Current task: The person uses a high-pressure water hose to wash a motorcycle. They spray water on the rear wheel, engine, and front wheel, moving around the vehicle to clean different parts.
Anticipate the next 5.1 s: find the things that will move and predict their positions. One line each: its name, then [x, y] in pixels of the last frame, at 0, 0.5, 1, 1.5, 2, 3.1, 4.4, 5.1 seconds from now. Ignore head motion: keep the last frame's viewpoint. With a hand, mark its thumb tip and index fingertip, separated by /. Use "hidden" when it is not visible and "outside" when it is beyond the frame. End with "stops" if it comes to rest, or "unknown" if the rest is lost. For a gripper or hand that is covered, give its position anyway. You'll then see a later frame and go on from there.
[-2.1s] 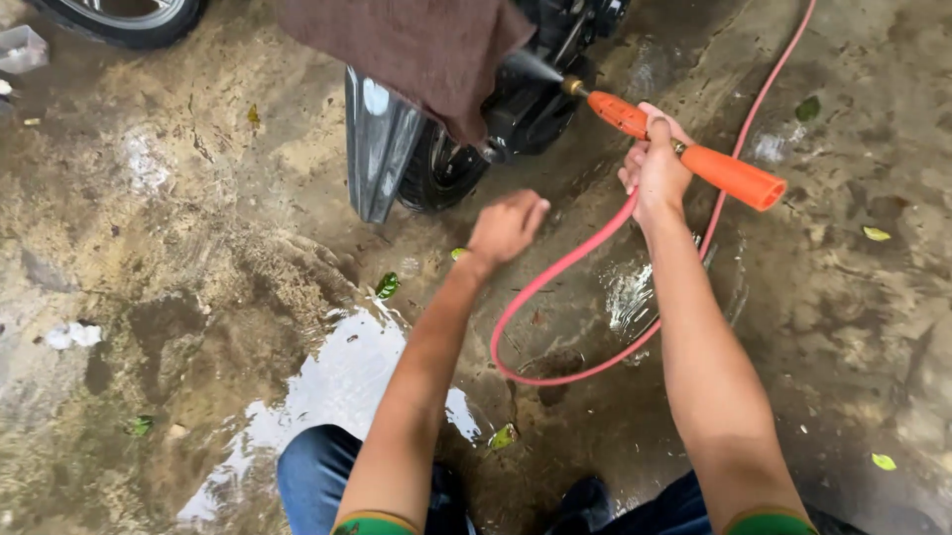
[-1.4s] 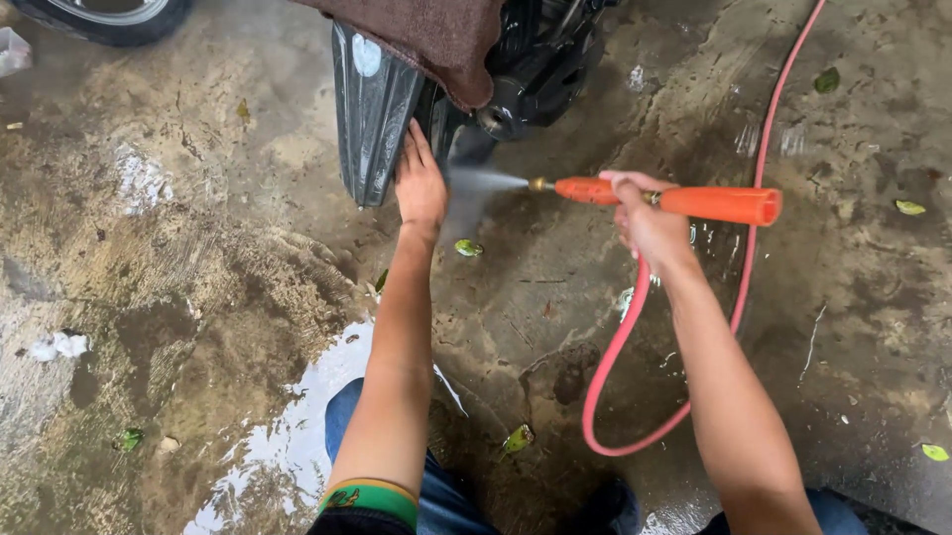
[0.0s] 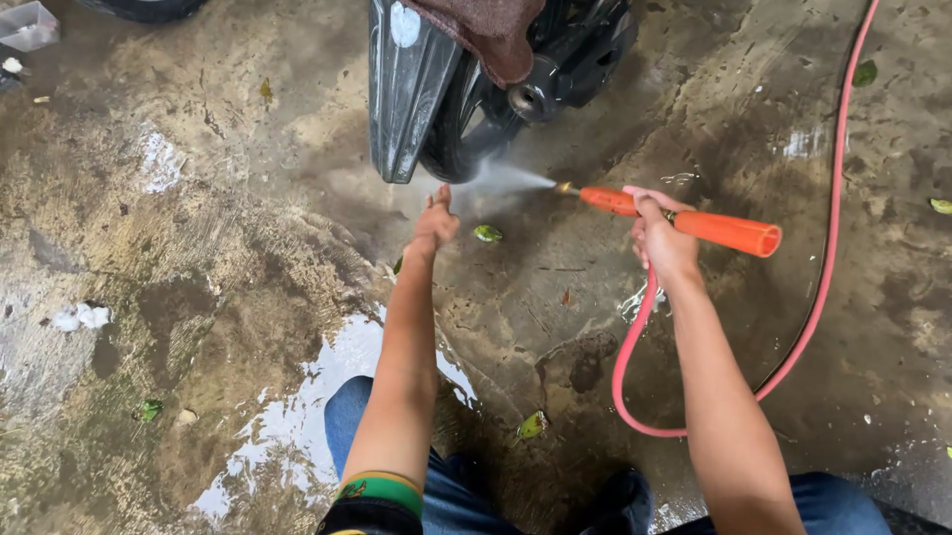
orange spray gun: [669, 218] [666, 218] [670, 222] [661, 228] [632, 247] [641, 261] [649, 262] [658, 267]
pink water hose: [662, 432] [661, 433] [655, 417] [652, 411] [635, 407] [642, 408] stops
left hand: [450, 221]/[445, 185] [463, 181]/[433, 134] [453, 219]/[441, 185] [465, 187]/[431, 140] [444, 186]/[423, 148] [463, 211]/[436, 169] [464, 212]/[448, 163] [459, 189]/[435, 135]
right hand: [643, 193]/[627, 189] [636, 192]/[622, 189] [643, 193]/[629, 184] [643, 195]/[629, 182] [617, 215]/[606, 196] [623, 227]/[616, 205] [634, 229]/[625, 208] [636, 235]/[620, 218]

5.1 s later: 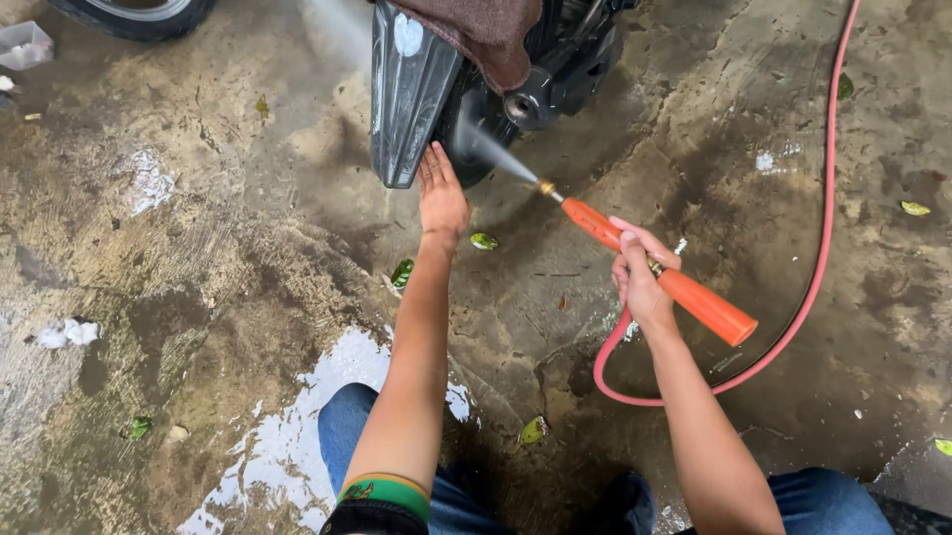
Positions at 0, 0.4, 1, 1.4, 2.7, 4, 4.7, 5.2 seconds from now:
orange spray gun: [652, 265] [653, 258] [649, 258] [650, 266] [719, 233] [661, 3] outside outside
pink water hose: [647, 401] [658, 419] [657, 417] [658, 416] [660, 392] [723, 347] [730, 344] [735, 338]
black scooter rear wheel: [473, 128] [471, 126] [477, 127] [474, 129] [482, 132] [482, 128] [487, 136] [493, 132]
left hand: [456, 198]/[433, 145] [456, 223]/[436, 173] [455, 199]/[430, 145] [458, 223]/[431, 175] [466, 210]/[431, 155] [462, 177]/[463, 138] [466, 226]/[448, 173] [473, 160]/[463, 125]
right hand: [630, 234]/[614, 218] [628, 231]/[611, 224] [625, 233]/[610, 223] [621, 239]/[602, 227] [698, 194]/[680, 175] outside/[646, 17] outside/[627, 13] outside

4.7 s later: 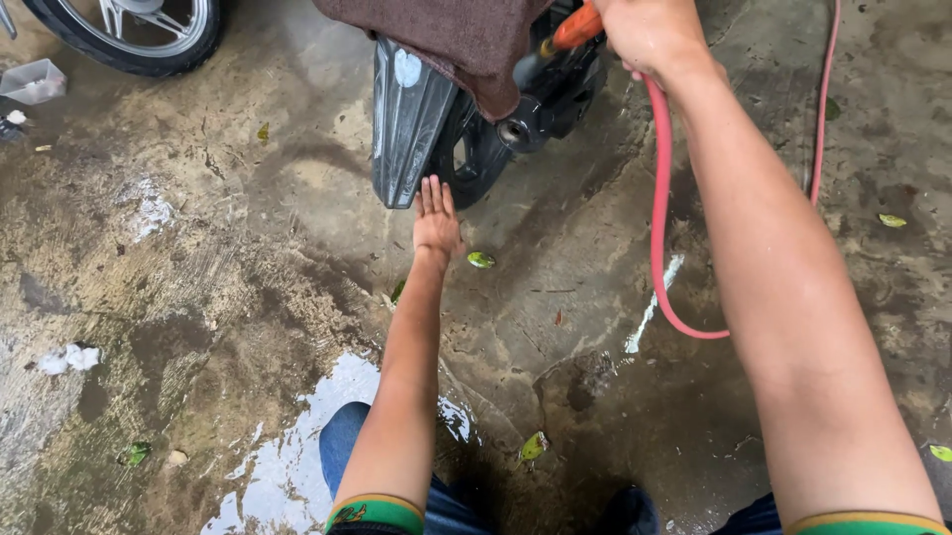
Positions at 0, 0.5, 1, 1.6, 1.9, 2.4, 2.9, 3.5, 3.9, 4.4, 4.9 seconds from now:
orange spray gun: [592, 18] [604, 6] [611, 23] [608, 22] [644, 18] [697, 16] [705, 0] outside outside outside outside
pink water hose: [707, 334] [711, 328] [704, 337] [703, 329] [707, 335] [721, 339] [719, 344] [753, 227] [736, 132] [704, 84] [684, 99]
black scooter rear wheel: [476, 147] [482, 143] [477, 151] [478, 144] [484, 146] [470, 144] [425, 82] stops
left hand: [459, 234]/[440, 183] [464, 171]/[453, 137] [458, 219]/[445, 176] [468, 195]/[460, 177] [461, 180]/[454, 147] [471, 223]/[451, 181] [632, 230]/[627, 199] [684, 176]/[707, 183] [668, 99]/[675, 142] [618, 57]/[620, 87] [597, 56]/[587, 64]
right hand: outside/[599, 30] outside/[619, 16] [612, 9]/[595, 21] outside/[617, 30] [624, 21]/[603, 27] [673, 8]/[657, 7] outside outside outside outside outside

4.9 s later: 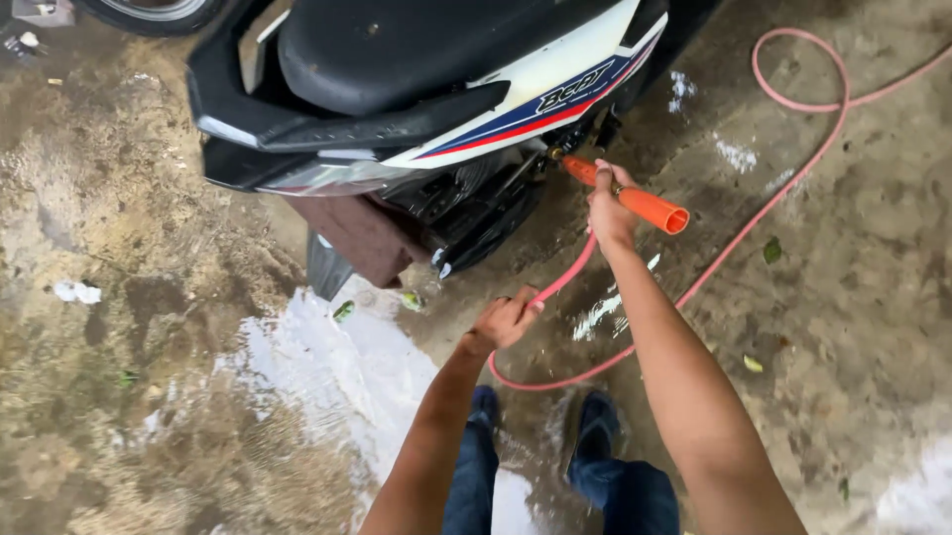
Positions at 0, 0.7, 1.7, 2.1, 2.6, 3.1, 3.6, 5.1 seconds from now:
orange spray gun: [616, 189] [600, 180] [614, 207] [609, 192] [622, 186] [582, 214] [560, 222] [517, 260]
pink water hose: [573, 380] [609, 388] [620, 388] [616, 383] [617, 384] [606, 388] [601, 392] [553, 395]
left hand: [537, 309]/[536, 297] [565, 249]/[553, 239] [560, 255]/[548, 251] [558, 256]/[546, 252] [567, 252]/[553, 244] [550, 275]/[537, 267] [536, 283]/[523, 277] [515, 288]/[499, 277]
right hand: [607, 167]/[599, 160] [593, 171]/[583, 158] [609, 198]/[592, 176] [604, 185]/[589, 169] [615, 179]/[599, 169] [574, 209]/[561, 196] [552, 221]/[539, 206] [507, 254]/[502, 237]

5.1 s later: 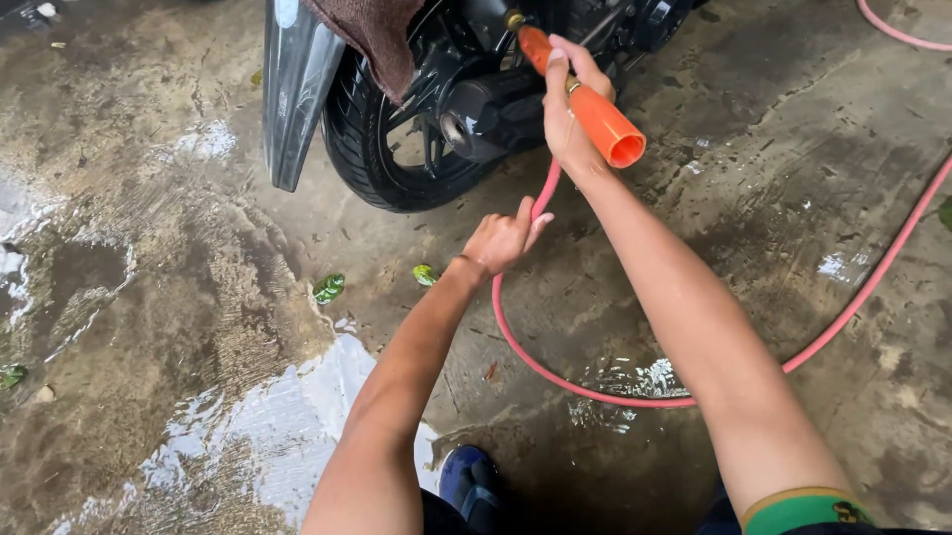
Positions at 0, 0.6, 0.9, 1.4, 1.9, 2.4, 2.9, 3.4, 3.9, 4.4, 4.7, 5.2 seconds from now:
orange spray gun: [571, 86] [616, 81] [718, 52] [831, 26] outside outside outside [775, 25] [739, 5] outside outside outside
pink water hose: [610, 398] [621, 400] [645, 387] [685, 375] [701, 375] [721, 383] [721, 379] [695, 366] [687, 364] [718, 365] [717, 363] [707, 355]
left hand: [546, 222]/[523, 210] [571, 215]/[552, 204] [635, 186]/[615, 180] [700, 150]/[681, 148] [686, 138]/[667, 137] [705, 140]/[683, 141] [699, 140]/[677, 138] [663, 158]/[644, 148] [643, 150]/[623, 142] [693, 107]/[669, 108] [692, 105]/[671, 105] [687, 117]/[662, 116]
right hand: [559, 57]/[550, 40] [603, 50]/[595, 27] [716, 13]/outside outside/[729, 32] outside outside outside [765, 1]/outside outside outside outside outside

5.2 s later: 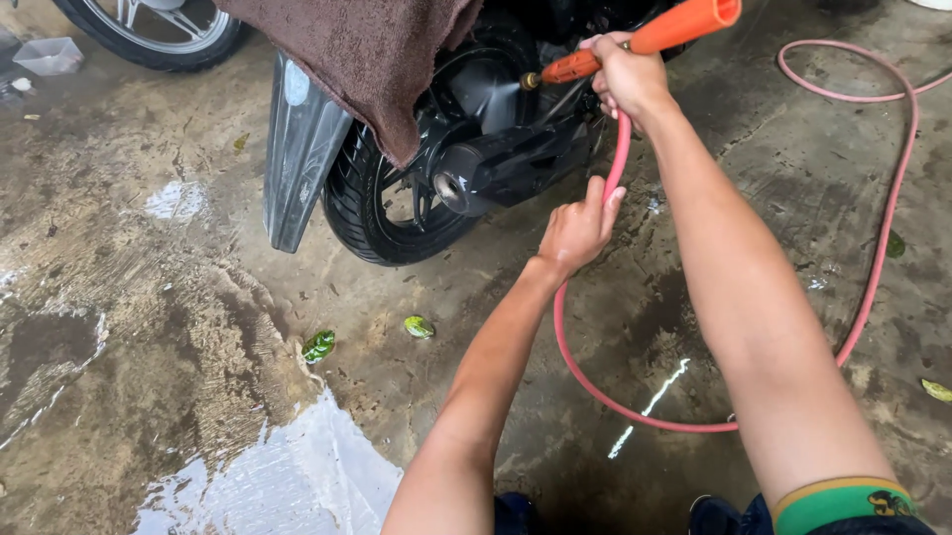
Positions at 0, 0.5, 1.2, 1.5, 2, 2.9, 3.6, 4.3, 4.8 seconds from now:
orange spray gun: [628, 45] [627, 55] [626, 65] [642, 79] [536, 121] [480, 112] [536, 101] [500, 97] [615, 78]
pink water hose: [662, 424] [652, 422] [663, 437] [667, 448] [654, 459] [636, 441] [671, 446] [656, 424] [677, 425]
left hand: [617, 197]/[596, 196] [607, 206]/[586, 202] [609, 221]/[586, 215] [613, 234]/[589, 226] [569, 255]/[545, 249] [548, 237]/[524, 233] [591, 234]/[563, 225] [562, 226]/[537, 221] [604, 226]/[581, 222]
right hand: [600, 43]/[584, 48] [600, 52]/[573, 47] [602, 59]/[582, 57] [615, 74]/[588, 67] [511, 109]/[495, 99] [455, 111]/[445, 110] [511, 97]/[494, 99] [477, 99]/[462, 101] [598, 58]/[586, 56]

